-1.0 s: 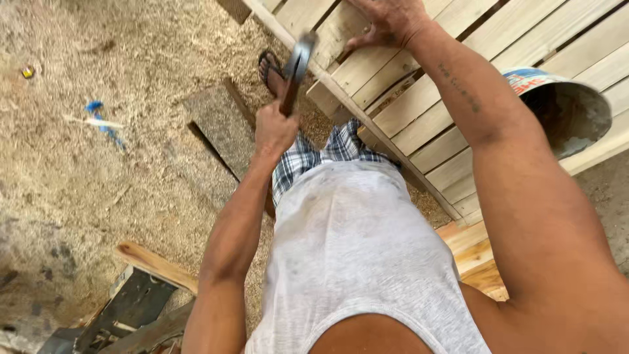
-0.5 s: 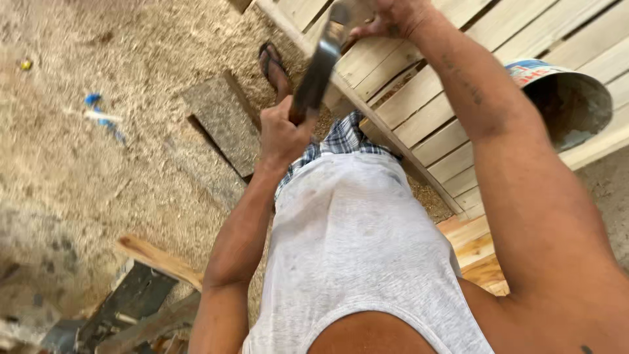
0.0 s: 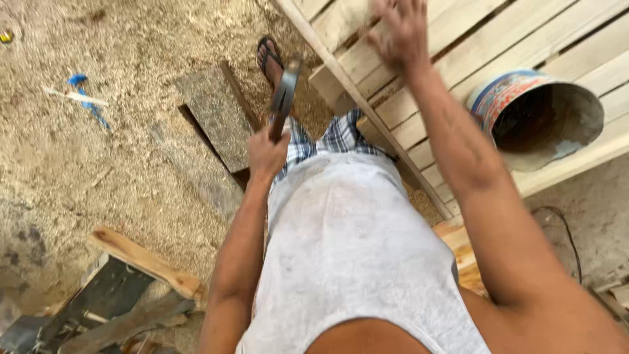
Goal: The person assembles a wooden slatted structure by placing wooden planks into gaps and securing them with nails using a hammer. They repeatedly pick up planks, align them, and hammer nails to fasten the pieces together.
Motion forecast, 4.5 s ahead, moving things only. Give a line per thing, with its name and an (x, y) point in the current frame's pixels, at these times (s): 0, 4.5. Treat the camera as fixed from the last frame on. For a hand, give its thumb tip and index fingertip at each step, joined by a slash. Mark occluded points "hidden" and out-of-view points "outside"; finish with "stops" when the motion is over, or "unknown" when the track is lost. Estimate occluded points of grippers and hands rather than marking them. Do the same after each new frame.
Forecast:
claw hammer with wooden handle: (282, 103) (333, 92)
left hand: (288, 132)/(281, 137) (327, 129)/(320, 128)
right hand: (365, 33)/outside (389, 16)/(381, 6)

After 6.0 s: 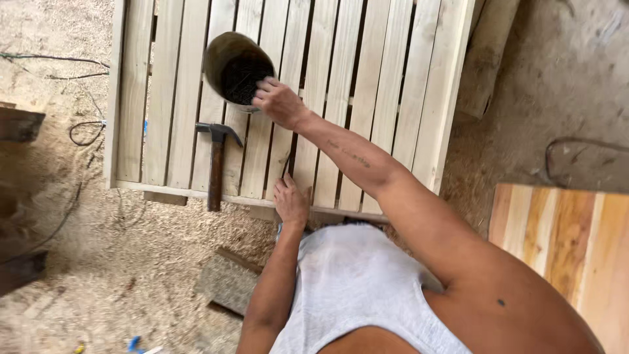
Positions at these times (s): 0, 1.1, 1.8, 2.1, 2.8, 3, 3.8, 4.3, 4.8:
pale wooden plank: (416, 84) (416, 84) (447, 131) (416, 118) (413, 112) stops
pale wooden plank: (369, 84) (369, 84) (369, 84) (369, 84) (369, 84) (369, 84) (369, 84) (372, 112) (389, 120)
left hand: (310, 189)/(284, 173) (302, 199)/(293, 193) (369, 212)/(362, 202) (396, 208)/(384, 193) (356, 225)/(347, 214) (345, 225)/(334, 214) (364, 208)/(344, 192) (361, 201)/(343, 195) (361, 200)/(354, 188)
right hand: (262, 98)/(257, 100) (379, 190)/(401, 193) (448, 191)/(422, 177) (418, 182)/(404, 178) (371, 196)/(371, 204) (378, 200)/(378, 201) (385, 213)/(399, 193) (364, 206)/(365, 199) (367, 209)/(373, 190)

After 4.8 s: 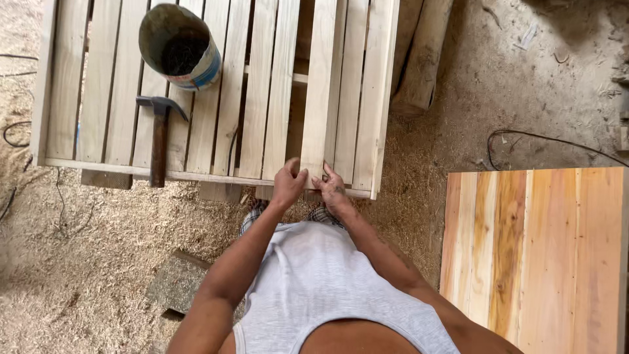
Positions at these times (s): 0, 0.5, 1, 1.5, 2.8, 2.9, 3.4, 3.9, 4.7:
claw hammer with wooden handle: (159, 137) (159, 137) (159, 137) (159, 137) (159, 137) (159, 137) (159, 137) (159, 137) (156, 150)
pale wooden plank: (319, 84) (313, 93) (314, 56) stops
pale wooden plank: (282, 81) (282, 81) (282, 81) (281, 87) (313, 54) (314, 38) (300, 72) (285, 94) (294, 50)
left hand: (306, 174)/(300, 164) (303, 160)/(299, 156) (267, 205)/(264, 203) (278, 181)/(261, 163) (278, 95)/(258, 33) (279, 71)/(256, 5) (288, 110)/(304, 99) (288, 159)/(275, 141) (173, 154)/(150, 153)
right hand: (313, 183)/(320, 168) (311, 165)/(320, 150) (284, 179)/(291, 173) (277, 175)/(280, 184) (299, 176)/(301, 171) (300, 178)/(301, 173) (313, 191)/(314, 185) (332, 195)/(334, 191) unknown

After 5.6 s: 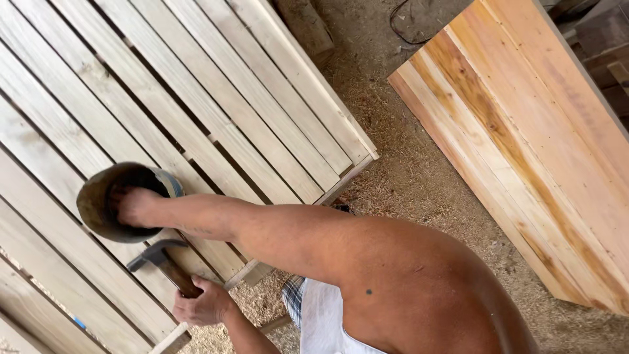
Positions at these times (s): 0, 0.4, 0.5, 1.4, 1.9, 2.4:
claw hammer with wooden handle: (172, 270) (170, 272) (173, 271) (178, 272) (295, 233) (340, 150)
small bunch of nails: hidden hidden hidden (150, 224) (274, 222) (296, 204)
left hand: (192, 276)/(178, 289) (189, 275)/(173, 290) (190, 275)/(174, 290) (188, 275)/(172, 290) (262, 240)/(259, 240) (296, 201)/(299, 203)
right hand: (131, 212)/(132, 212) (137, 222)/(136, 222) (133, 225)/(130, 220) (149, 212)/(146, 220) (270, 212)/(269, 218) (293, 198)/(290, 200)

